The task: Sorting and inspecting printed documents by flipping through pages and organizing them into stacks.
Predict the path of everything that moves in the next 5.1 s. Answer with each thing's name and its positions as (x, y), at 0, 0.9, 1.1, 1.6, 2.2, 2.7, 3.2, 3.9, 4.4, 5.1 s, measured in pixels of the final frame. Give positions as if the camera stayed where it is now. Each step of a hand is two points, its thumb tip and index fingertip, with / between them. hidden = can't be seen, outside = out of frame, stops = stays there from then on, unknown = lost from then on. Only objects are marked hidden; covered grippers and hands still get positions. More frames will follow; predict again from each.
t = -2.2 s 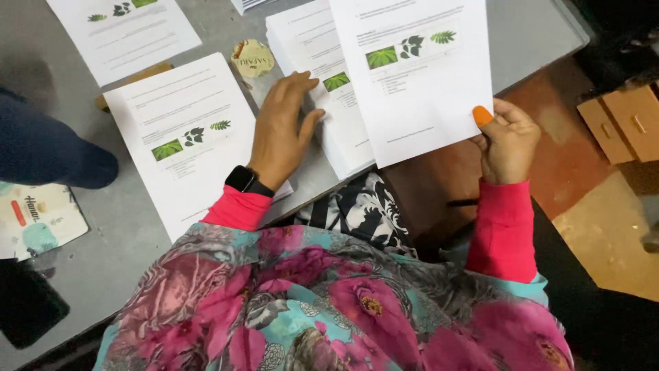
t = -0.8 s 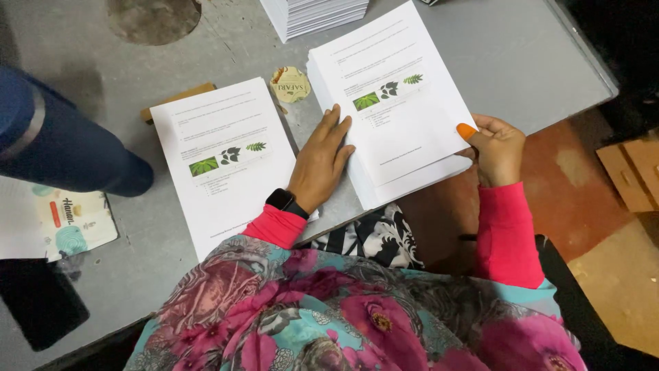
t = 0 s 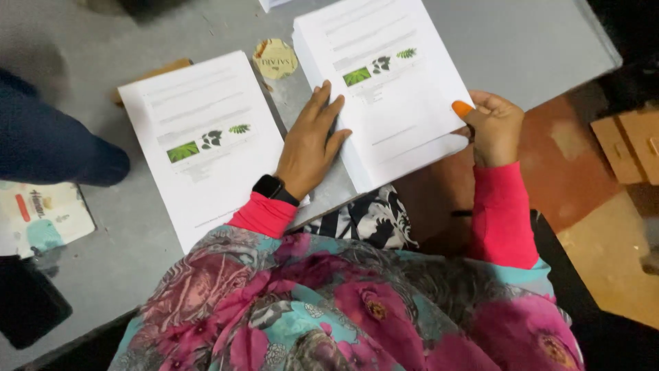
left hand: (350, 131)/(343, 97) (364, 151)/(338, 98) (364, 152)/(341, 99) (367, 153)/(342, 103) (368, 149)/(342, 97) (274, 181)/(273, 163) (253, 222)/(234, 232) (216, 213)/(229, 182) (227, 217)/(248, 193) (226, 217)/(236, 189)
right hand: (459, 106)/(464, 96) (453, 105)/(455, 94) (462, 99)/(466, 82) (462, 109)/(462, 98) (502, 137)/(464, 132) (342, 225)/(325, 194) (299, 181)/(282, 171) (294, 189)/(279, 180) (299, 175)/(281, 169) (301, 177)/(287, 158)

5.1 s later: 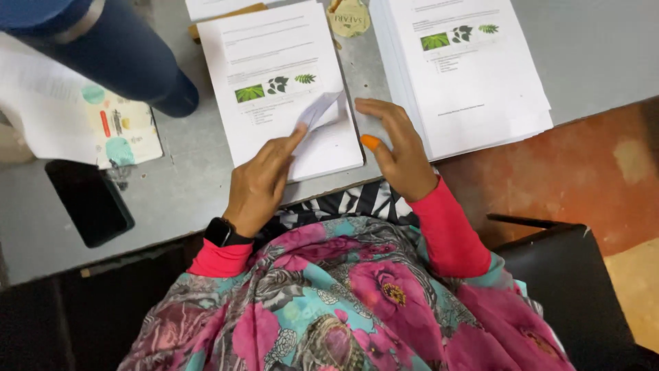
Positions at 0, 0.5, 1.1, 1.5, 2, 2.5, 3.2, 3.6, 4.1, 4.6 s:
set of printed sheets with leaf pictures: (279, 89) (282, 92) (276, 83) (277, 85) (279, 86) (292, 89) (282, 113) (261, 113) (265, 159) (365, 139)
left hand: (288, 159)/(305, 133) (289, 161)/(305, 133) (285, 154)/(292, 124) (297, 162)/(307, 143) (286, 152)/(291, 126) (323, 162)/(300, 111) (180, 126)/(160, 112) (196, 136)/(166, 110) (149, 148)/(133, 131) (298, 65)/(258, 56)
right hand: (365, 134)/(356, 112) (366, 141)/(352, 121) (370, 136)/(358, 111) (360, 138)/(340, 128) (373, 136)/(365, 111) (308, 155)/(313, 112) (365, 125)/(387, 83) (353, 126)/(359, 111) (434, 167)/(437, 139) (485, 159)/(496, 148)

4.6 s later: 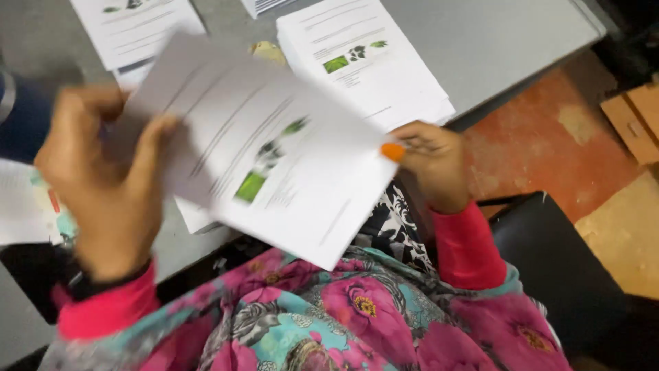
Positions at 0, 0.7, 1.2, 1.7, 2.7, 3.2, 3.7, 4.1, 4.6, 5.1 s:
set of printed sheets with leaf pictures: (266, 157) (375, 55) (371, 63) (370, 67) (367, 73) stops
left hand: (168, 109)/(129, 109) (333, 132)/(336, 106) (350, 143)/(341, 116) (357, 147)/(344, 119) (358, 149)/(345, 120) (357, 152)/(343, 124) (353, 152)/(340, 122) (352, 151)/(338, 124) (352, 155)/(338, 119) (241, 183)/(235, 164)
right hand: (384, 150)/(390, 139) (446, 91)/(451, 86) (442, 97)/(449, 92) (441, 100)/(450, 95) (440, 103)/(445, 91) (435, 108)/(443, 96) (440, 128)/(435, 106) (438, 126)/(440, 110) (447, 132)/(445, 103) (324, 184)/(303, 172)

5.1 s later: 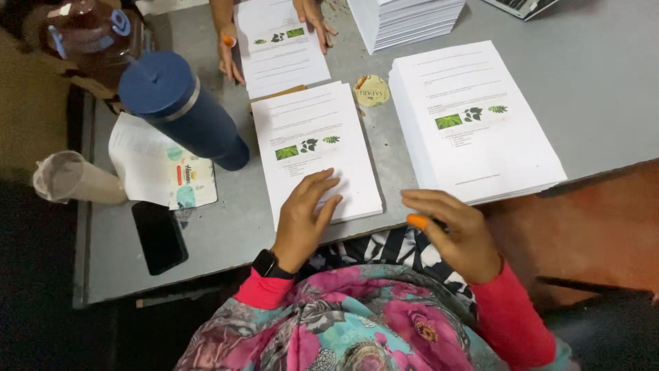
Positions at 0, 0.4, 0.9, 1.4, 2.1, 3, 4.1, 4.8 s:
left hand: (340, 198)/(339, 180) (323, 200)/(322, 185) (318, 197)/(320, 183) (332, 207)/(334, 192) (335, 210)/(334, 196) (332, 213)/(332, 198) (335, 212)/(334, 197) (337, 216)/(336, 192)
right hand: (418, 219)/(403, 203) (386, 222)/(369, 207) (376, 206)/(363, 194) (374, 204)/(360, 193) (376, 205)/(362, 195) (375, 204)/(362, 194) (378, 205)/(363, 194) (376, 194)/(362, 181)

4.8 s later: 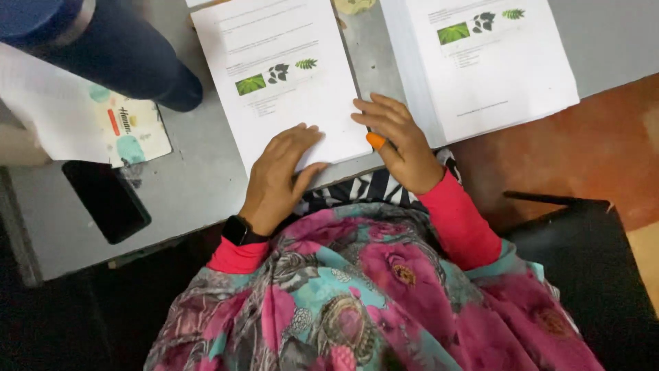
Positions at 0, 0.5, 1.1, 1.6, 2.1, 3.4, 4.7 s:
left hand: (326, 163)/(322, 134) (311, 153)/(300, 157) (291, 150)/(304, 150) (292, 150)/(315, 128) (330, 166)/(323, 132) (317, 162)/(322, 137) (324, 170)/(330, 138)
right hand: (369, 133)/(352, 118) (368, 126)/(361, 105) (365, 132)/(350, 120) (358, 132)/(348, 120) (367, 120)/(350, 117) (358, 124)/(350, 110) (358, 127)/(351, 119)

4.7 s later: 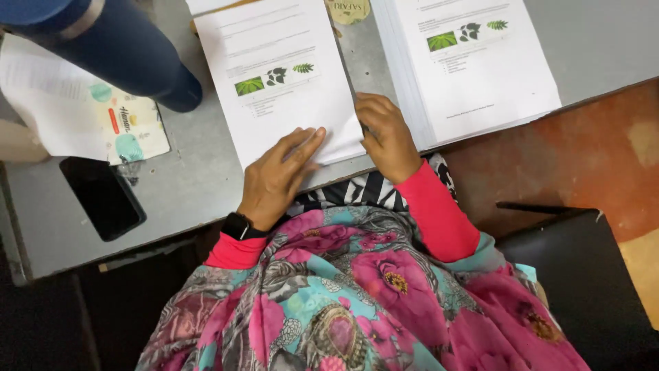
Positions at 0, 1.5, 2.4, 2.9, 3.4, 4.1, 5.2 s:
set of printed sheets with leaf pictures: (279, 80) (282, 102) (276, 145) (361, 126) (510, 14) (497, 12) (466, 21)
left hand: (317, 164)/(324, 132) (190, 103)/(153, 88) (184, 132)/(154, 114) (292, 49)/(271, 37) (417, 88)/(424, 59) (423, 99)/(416, 64) (418, 81)/(421, 49)
right hand: (351, 126)/(345, 118) (375, 113)/(388, 72) (426, 144)/(434, 122) (471, 146)/(478, 133) (581, 89)/(585, 85) (567, 82)/(573, 78) (548, 76)/(556, 68)

